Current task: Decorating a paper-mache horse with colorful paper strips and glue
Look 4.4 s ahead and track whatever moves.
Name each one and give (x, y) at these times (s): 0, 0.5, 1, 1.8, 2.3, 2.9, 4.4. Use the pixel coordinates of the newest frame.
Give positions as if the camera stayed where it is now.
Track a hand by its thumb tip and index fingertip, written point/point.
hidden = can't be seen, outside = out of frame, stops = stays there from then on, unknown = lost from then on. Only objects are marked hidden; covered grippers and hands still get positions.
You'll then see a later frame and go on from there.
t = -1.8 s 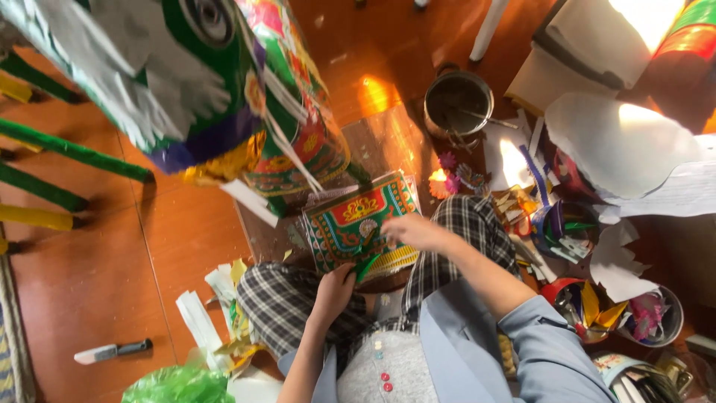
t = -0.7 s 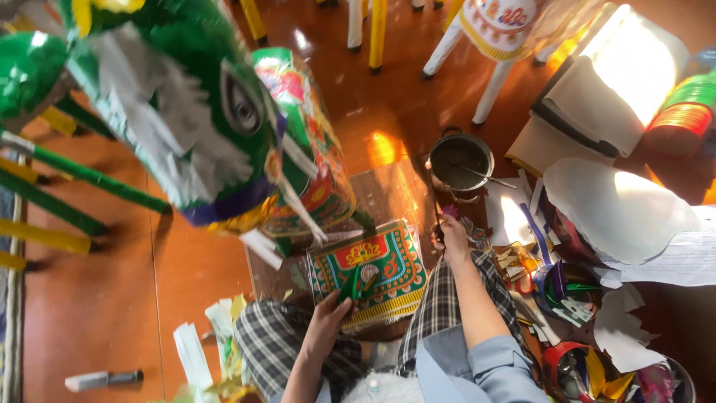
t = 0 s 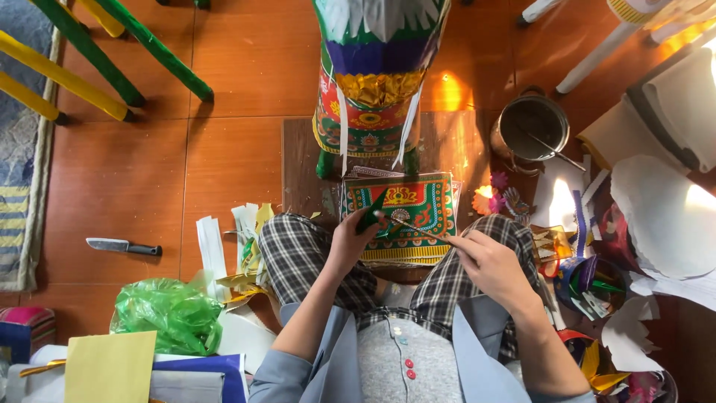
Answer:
thin glue stick: (423, 232) (491, 183) (548, 144) (560, 155) stops
folded green paper ear: (370, 213) (376, 223) (392, 236) (412, 236) (412, 238) (406, 230) (398, 228)
small gold foil piece: hidden hidden hidden hidden (569, 242) (487, 222) (409, 222)
left hand: (378, 222)/(370, 207) (380, 231)/(376, 217) (399, 245)/(388, 229) (418, 247)/(406, 232) (414, 249)/(405, 235) (406, 239)/(404, 225) (392, 234)/(395, 233)
right hand: (459, 248)/(449, 239) (506, 210)/(499, 208) (583, 165)/(576, 147) (555, 253)/(550, 240) (565, 244)/(566, 242) (482, 221)/(496, 194) (404, 234)/(417, 200)

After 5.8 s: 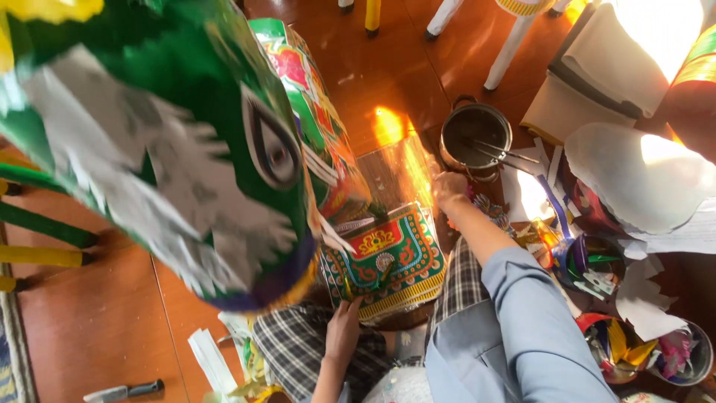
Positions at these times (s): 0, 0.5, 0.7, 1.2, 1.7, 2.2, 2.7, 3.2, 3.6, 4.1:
thin glue stick: (508, 153) (508, 153) (508, 153) (508, 153) (508, 153) (508, 153) (508, 153) (508, 153) (510, 160) (462, 173)
folded green paper ear: (348, 291) (347, 286) (346, 286) (346, 284) (364, 276) (360, 271) (347, 275) (361, 280) (336, 293) (337, 291)
folded green paper ear: (386, 273) (386, 273) (386, 273) (386, 273) (386, 273) (379, 272) (372, 272) (379, 267) hidden hidden
small gold foil piece: (347, 288) hidden hidden hidden (366, 272) (360, 267) hidden hidden hidden hidden
left hand: (352, 315)/(362, 295) (357, 303)/(360, 295) (357, 304)/(360, 295) (352, 302)/(358, 290) (362, 299)/(375, 282) (369, 291)/(365, 290) (361, 281)/(363, 276) (367, 284)/(365, 277) (349, 295)/(356, 301) (349, 297)/(352, 309)
right hand: (448, 181)/(432, 156) (456, 180)/(454, 176) (449, 170)/(438, 150) (452, 172)/(453, 166) (430, 213)/(437, 195) (398, 293)/(388, 283) (371, 318)/(368, 284) (380, 304)/(375, 281) (494, 176)/(489, 170) (474, 205)/(475, 187)

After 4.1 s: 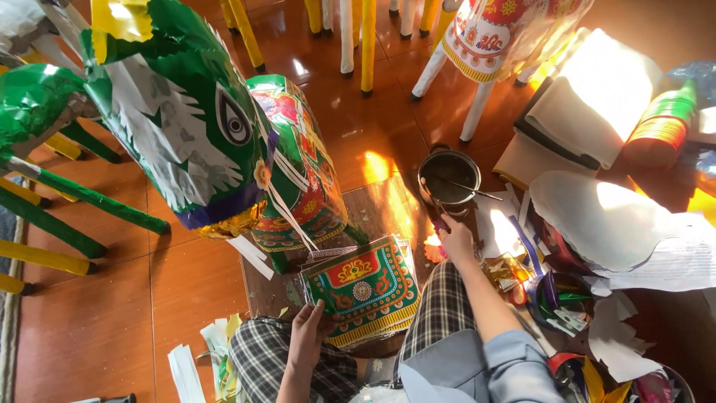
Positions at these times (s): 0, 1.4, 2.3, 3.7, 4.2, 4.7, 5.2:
thin glue stick: (434, 204) (347, 294) (358, 299) (342, 303) (353, 295) hidden hidden
folded green paper ear: (310, 296) (291, 282) (262, 291) (259, 298) (262, 297) (273, 290) hidden
folded green paper ear: hidden (320, 277) (292, 289) (290, 295) (291, 298) (291, 293) hidden
left hand: (320, 303)/(322, 314) (308, 295)/(319, 290) (280, 307)/(287, 310) (274, 315)/(282, 312) (273, 314)/(281, 308) (280, 309)/(286, 302) (338, 305)/(341, 304)
right hand: (441, 230)/(443, 214) (354, 316)/(347, 309) (370, 311)/(362, 305) (358, 313)/(353, 309) (366, 309)/(364, 304) (405, 272)/(401, 265) (359, 259)/(364, 220)

